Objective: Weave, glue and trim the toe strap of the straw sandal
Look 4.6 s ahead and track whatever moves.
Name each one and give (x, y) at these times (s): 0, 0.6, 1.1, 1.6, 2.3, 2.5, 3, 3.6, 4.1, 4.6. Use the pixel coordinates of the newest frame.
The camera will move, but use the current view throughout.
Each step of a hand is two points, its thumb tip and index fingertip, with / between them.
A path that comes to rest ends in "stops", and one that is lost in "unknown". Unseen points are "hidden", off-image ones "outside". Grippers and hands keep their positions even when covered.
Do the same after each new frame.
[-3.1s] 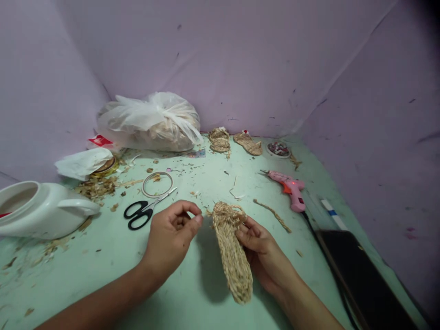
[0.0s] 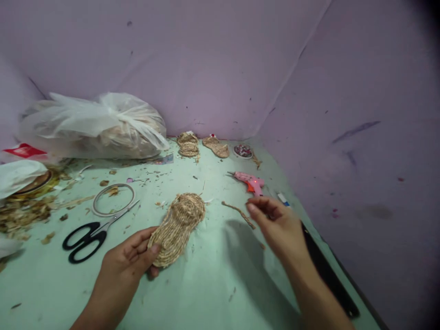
woven straw sandal: (177, 229) (176, 225) (177, 225) (180, 223) (181, 221) (181, 220) (181, 223) stops
pink hot glue gun: (250, 181) (252, 169) (240, 220) (218, 234) (216, 235) (217, 235) (219, 234) (218, 232) (222, 234) (223, 235)
left hand: (165, 241)/(162, 229) (165, 238)/(162, 228) (167, 237)/(169, 225) (166, 243)/(170, 227) (165, 244)/(171, 227) (165, 245)/(171, 227) (165, 245)/(171, 228) (163, 245)/(171, 229) (164, 247)/(172, 232) (163, 248)/(171, 234)
right hand: (248, 201)/(248, 200) (245, 190)/(244, 185) (231, 242)/(225, 233) (218, 257)/(224, 273) (218, 259)/(220, 271) (217, 258)/(221, 271) (219, 258)/(219, 263) (220, 254)/(228, 272) (221, 255)/(214, 240) (222, 256)/(219, 260)

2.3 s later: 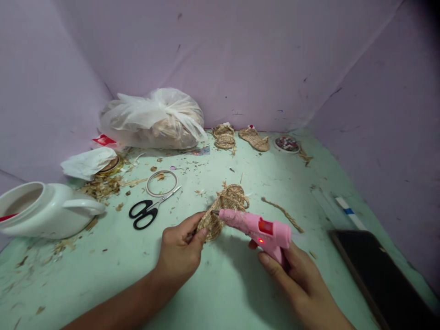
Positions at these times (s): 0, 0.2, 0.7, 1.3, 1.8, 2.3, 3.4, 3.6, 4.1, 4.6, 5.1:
woven straw sandal: (220, 210) (220, 209) (220, 212) (220, 212) (220, 213) (220, 214) (223, 217) stops
pink hot glue gun: (261, 230) (261, 230) (264, 229) (264, 227) (269, 230) (270, 231) (289, 222) (290, 225) stops
right hand: (262, 254)/(263, 267) (261, 254)/(264, 268) (263, 253)/(261, 259) (265, 250)/(274, 271) (266, 251)/(257, 234) (266, 252)/(263, 256) (287, 243)/(283, 254) (288, 246)/(295, 265) (290, 246)/(302, 269) (287, 245)/(289, 255) (291, 243)/(297, 260)

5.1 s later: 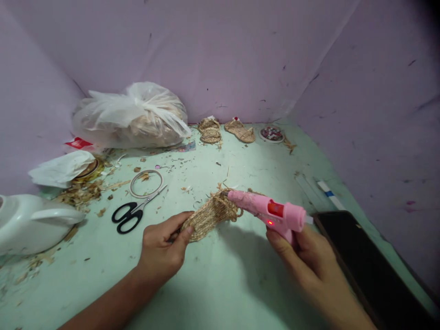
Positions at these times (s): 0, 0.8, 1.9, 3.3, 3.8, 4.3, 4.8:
woven straw sandal: (210, 214) (212, 214) (210, 218) (210, 219) (209, 219) (210, 217) (209, 230)
pink hot glue gun: (270, 212) (276, 210) (275, 216) (271, 215) (270, 216) (283, 207) (274, 194)
right hand: (271, 231)/(278, 246) (274, 232)/(280, 245) (275, 240)/(279, 253) (270, 238)/(275, 253) (270, 238)/(271, 248) (278, 231)/(273, 232) (282, 209)/(285, 206)

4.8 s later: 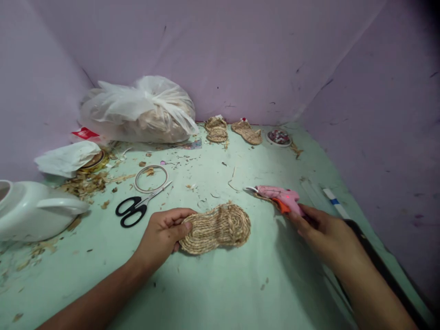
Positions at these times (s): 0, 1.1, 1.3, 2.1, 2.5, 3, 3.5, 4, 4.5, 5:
woven straw sandal: (214, 229) (212, 234) (212, 234) (213, 230) (205, 216) (211, 235) (215, 240) (215, 239) (212, 220) (219, 236)
left hand: (195, 223)/(198, 219) (206, 248)/(210, 230) (207, 247)/(210, 229) (204, 246)/(210, 227) (195, 215)/(215, 213) (198, 224)/(231, 230) (202, 234)/(235, 236) (203, 232)/(233, 235) (209, 236)/(207, 224) (212, 251)/(215, 227)
right hand: (287, 213)/(290, 211) (231, 250)/(236, 203) (232, 251)/(235, 204) (255, 236)/(251, 203) (274, 213)/(266, 200) (261, 222)/(254, 220) (255, 225)/(255, 244) (252, 236)/(253, 243) (275, 221)/(273, 221) (255, 239)/(256, 204)

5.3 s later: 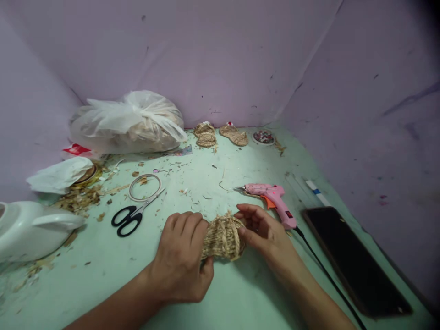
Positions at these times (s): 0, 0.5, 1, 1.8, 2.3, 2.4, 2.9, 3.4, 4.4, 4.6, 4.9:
woven straw sandal: (214, 239) (216, 245) (217, 248) (215, 238) (218, 239) (219, 240) (219, 242) (221, 244) (210, 227) stops
left hand: (208, 254)/(210, 228) (207, 258)/(213, 234) (209, 259)/(214, 235) (205, 250)/(209, 228) (203, 244)/(210, 235) (203, 245)/(211, 236) (204, 245)/(211, 237) (205, 249)/(212, 244) (203, 239)/(207, 219) (205, 241)/(207, 222) (205, 243)/(207, 224)
right hand: (239, 225)/(239, 209) (234, 237)/(229, 227) (236, 241)/(225, 232) (238, 238)/(233, 208) (232, 228)/(229, 210) (231, 230)/(227, 226) (228, 232)/(229, 219) (229, 233)/(233, 219) (249, 216)/(249, 202) (238, 241)/(237, 241) (224, 245)/(216, 242)

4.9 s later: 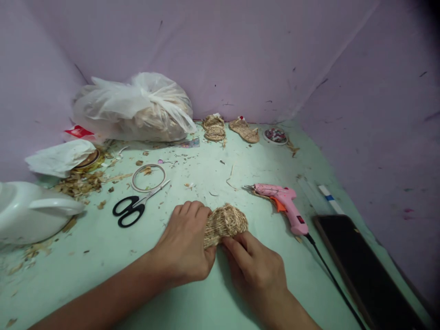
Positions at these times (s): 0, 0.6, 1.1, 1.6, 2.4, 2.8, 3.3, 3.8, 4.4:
left hand: (210, 242)/(214, 222) (210, 242)/(213, 224) (209, 241)/(214, 225) (210, 240)/(215, 227) (208, 240)/(214, 227) (209, 240)/(215, 227) (210, 241)/(215, 226) (212, 246)/(216, 226) (215, 250)/(213, 231)
right hand: (231, 245)/(222, 241) (231, 243)/(223, 243) (233, 243)/(223, 245) (232, 245)/(223, 249) (233, 245)/(224, 249) (233, 245)/(223, 247) (234, 246)/(224, 248) (257, 251)/(251, 248) (249, 232)/(248, 210)

